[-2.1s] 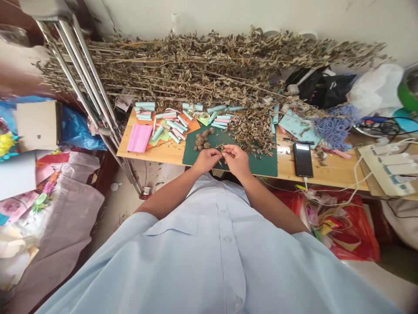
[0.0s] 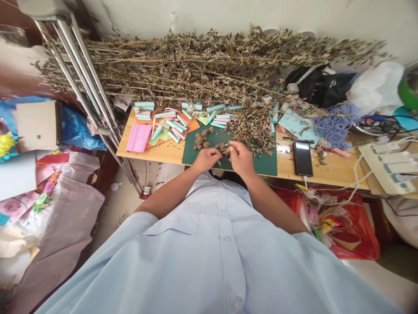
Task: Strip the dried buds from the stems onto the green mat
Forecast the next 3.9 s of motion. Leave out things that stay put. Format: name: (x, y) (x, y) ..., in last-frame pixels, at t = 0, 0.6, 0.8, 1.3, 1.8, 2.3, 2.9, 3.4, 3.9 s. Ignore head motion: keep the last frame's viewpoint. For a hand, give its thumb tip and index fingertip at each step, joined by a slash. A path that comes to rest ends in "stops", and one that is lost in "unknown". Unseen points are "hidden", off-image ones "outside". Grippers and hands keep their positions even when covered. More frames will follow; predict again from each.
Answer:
small dried herb sprig: (224, 152) (220, 167) (220, 163) (219, 153) stops
left hand: (220, 156)/(220, 160) (222, 175)/(224, 175) (225, 167)/(224, 167) (219, 151)/(219, 150) (223, 156)/(222, 157) (221, 153)/(220, 156) (219, 151)/(218, 154) (220, 150)/(217, 153) (220, 154)/(218, 156)
right hand: (232, 148)/(229, 142) (234, 149)/(232, 145) (233, 150)/(232, 146) (223, 156)/(222, 151) (225, 152)/(223, 152) (223, 153)/(223, 146) (225, 150)/(224, 141) (228, 145)/(228, 140) (222, 152)/(216, 144)

